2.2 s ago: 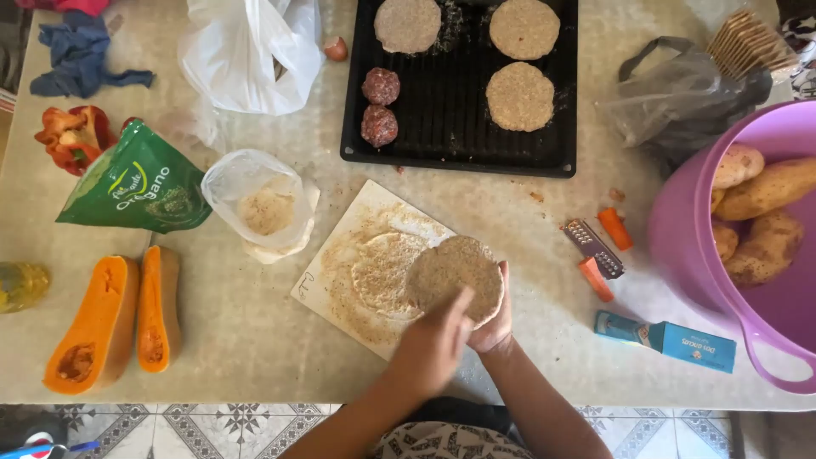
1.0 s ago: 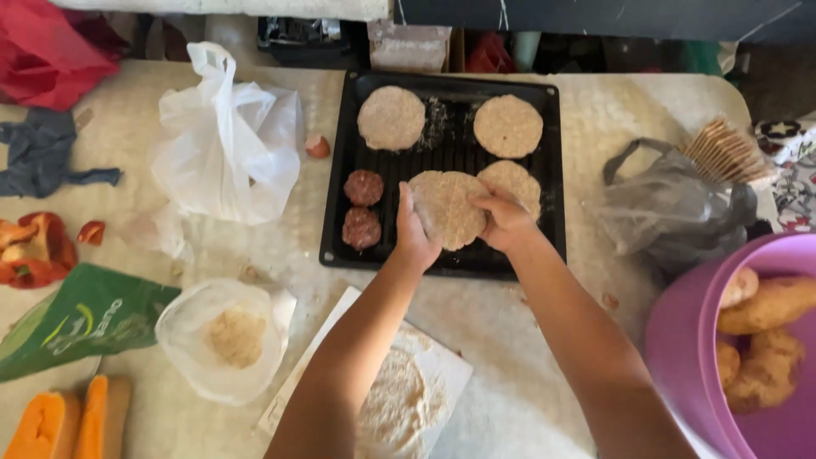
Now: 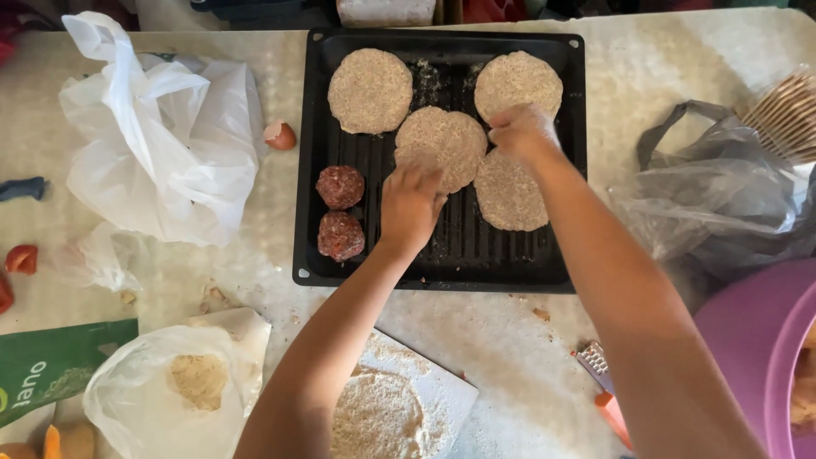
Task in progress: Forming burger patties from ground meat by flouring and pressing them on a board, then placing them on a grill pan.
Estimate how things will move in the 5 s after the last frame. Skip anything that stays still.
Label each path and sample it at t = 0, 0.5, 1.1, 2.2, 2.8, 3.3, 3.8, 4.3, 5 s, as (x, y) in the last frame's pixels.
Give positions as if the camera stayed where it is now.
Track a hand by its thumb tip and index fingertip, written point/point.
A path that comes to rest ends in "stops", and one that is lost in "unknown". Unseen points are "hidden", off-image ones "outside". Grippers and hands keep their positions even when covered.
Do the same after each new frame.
ground meat portion: (340, 236) (340, 236) (340, 236) (366, 410) (410, 418) stops
white square board: (376, 405) (376, 405) (376, 405) (376, 405) (409, 406) (414, 414) stops
left hand: (446, 191)/(440, 163) (444, 183)/(452, 168) (356, 248)/(322, 221) (376, 430)/(363, 379) (329, 449)/(320, 427) (225, 300)/(229, 296) (253, 288)/(245, 280) (238, 328)/(229, 307) (420, 422)/(431, 413)
right hand: (495, 134)/(492, 119) (490, 141)/(488, 123) (428, 405)/(423, 378) (449, 442)/(463, 405) (469, 392)/(479, 343) (498, 410)/(500, 390) outside/(528, 448) outside/(522, 440) outside/(500, 433)

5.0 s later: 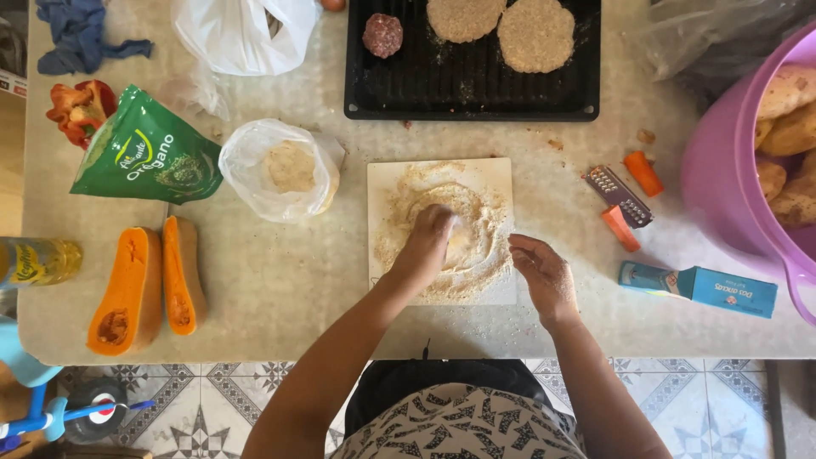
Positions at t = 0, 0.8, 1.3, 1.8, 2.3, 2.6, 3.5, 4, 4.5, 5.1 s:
ground meat portion: (442, 232) (446, 230) (449, 229) (439, 225) (434, 233) (440, 227) (442, 230) (438, 216) (432, 226) (428, 228)
left hand: (446, 235)/(455, 222) (476, 251)/(484, 202) (490, 248)/(491, 180) (369, 208)/(354, 180) (375, 247)/(370, 227) (378, 254)/(376, 236) (410, 251)/(414, 213) (465, 223)/(452, 186) (465, 229)/(451, 195) (464, 215)/(444, 185)
right hand: (515, 253)/(513, 240) (515, 256)/(509, 245) (522, 242)/(515, 226) (394, 259)/(391, 206) (426, 282)/(439, 224) (401, 300)/(406, 233) (481, 244)/(486, 221) (453, 219)/(451, 178) (458, 209)/(439, 175) (448, 201)/(430, 165)

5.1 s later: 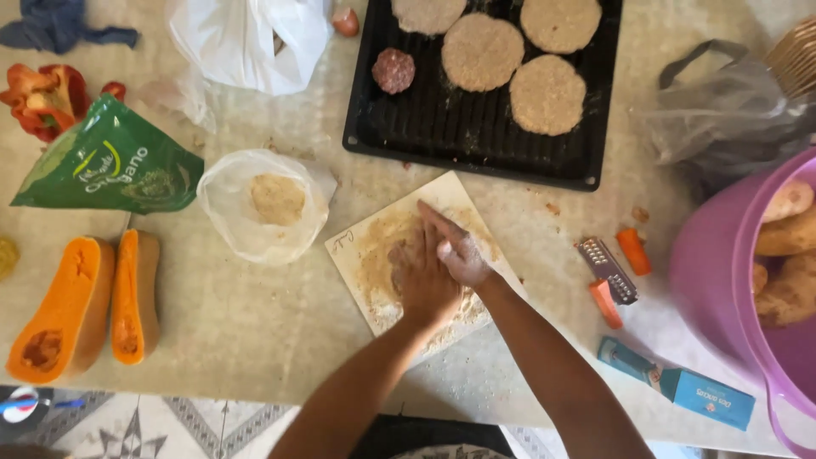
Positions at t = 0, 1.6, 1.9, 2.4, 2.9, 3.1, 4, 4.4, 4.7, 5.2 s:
left hand: (458, 257)/(442, 224) (451, 263)/(438, 230) (465, 276)/(463, 240) (458, 279)/(450, 242) (458, 277)/(446, 239) (450, 263)/(440, 220) (447, 278)/(442, 233) (439, 266)/(422, 230) (445, 271)/(450, 238) (451, 268)/(448, 229)
right hand: (446, 244)/(431, 202) (494, 237)/(469, 197) (477, 250)/(455, 214) (461, 261)/(437, 219) (449, 264)/(430, 222) (482, 233)/(461, 199) (439, 263)/(430, 226) (436, 233)/(420, 201) (466, 249)/(453, 211) (441, 254)/(430, 216)

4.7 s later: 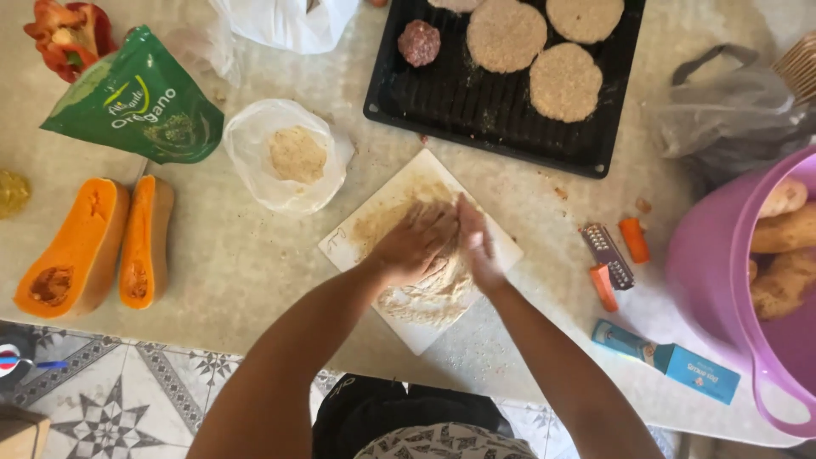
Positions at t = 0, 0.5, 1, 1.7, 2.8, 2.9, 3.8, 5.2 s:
ground meat portion: (423, 247) (421, 244) (424, 244) (432, 252) (440, 254) (444, 255) (444, 274) (431, 264)
white square board: (421, 251) (421, 255) (428, 252) (436, 254) (435, 263) stops
left hand: (448, 257)/(455, 224) (454, 255)/(454, 215) (454, 245)/(449, 208) (457, 265)/(463, 240) (484, 275)/(474, 229) (484, 269)/(477, 222) (507, 259)/(507, 206) (430, 266)/(404, 224)
right hand: (472, 234)/(462, 198) (448, 237)/(439, 200) (441, 237)/(435, 200) (478, 238)/(465, 207) (523, 272)/(511, 242) (534, 272)/(524, 242) (565, 268)/(558, 238) (492, 232)/(482, 201)

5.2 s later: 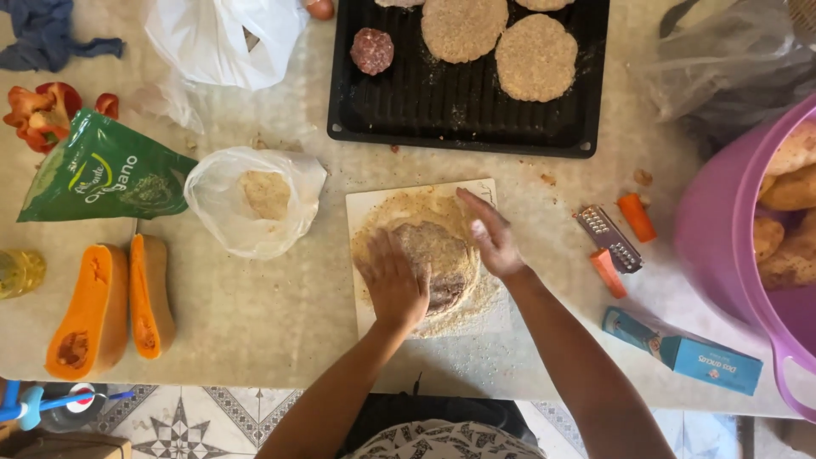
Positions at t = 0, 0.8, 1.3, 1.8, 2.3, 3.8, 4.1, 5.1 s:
left hand: (427, 266)/(391, 231) (458, 276)/(444, 231) (435, 312)/(430, 274) (445, 305)/(434, 268) (454, 308)/(431, 264) (458, 311)/(443, 264) (450, 302)/(441, 262) (388, 258)/(411, 255)
right hand: (475, 228)/(462, 195) (456, 251)/(452, 215) (436, 252)/(437, 224) (434, 250)/(422, 238) (431, 254)/(428, 234) (465, 270)/(489, 234) (476, 257)/(499, 227) (422, 204)/(406, 195)

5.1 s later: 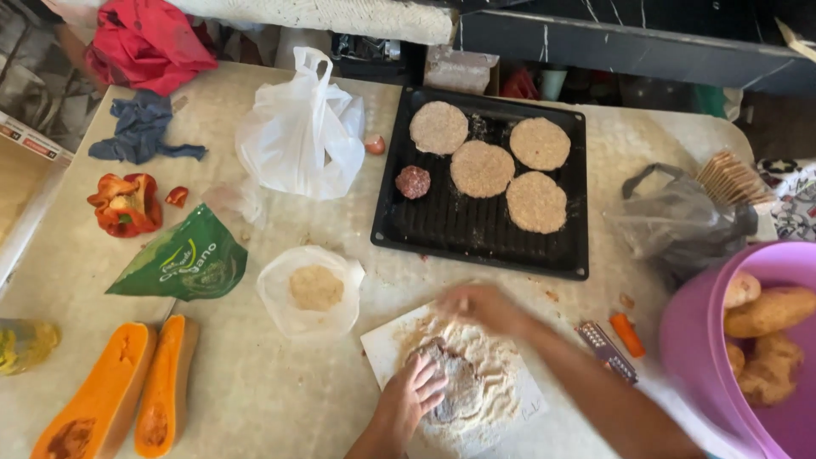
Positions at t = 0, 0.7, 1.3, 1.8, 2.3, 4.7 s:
ground meat portion: (444, 380) (438, 380) (442, 373) (442, 369) (448, 373) (431, 364)
white square board: (454, 372) (454, 372) (454, 372) (454, 372) (454, 372) (438, 382)
left hand: (410, 357)/(425, 357) (366, 371)/(370, 359) (457, 380)/(437, 346) (458, 386)/(444, 345) (468, 392)/(440, 357) (470, 372)/(446, 330)
right hand: (451, 308)/(435, 299) (513, 206)/(503, 206) (469, 387)/(470, 354) (478, 385)/(470, 351) (479, 337)/(466, 317) (466, 345)/(458, 323)

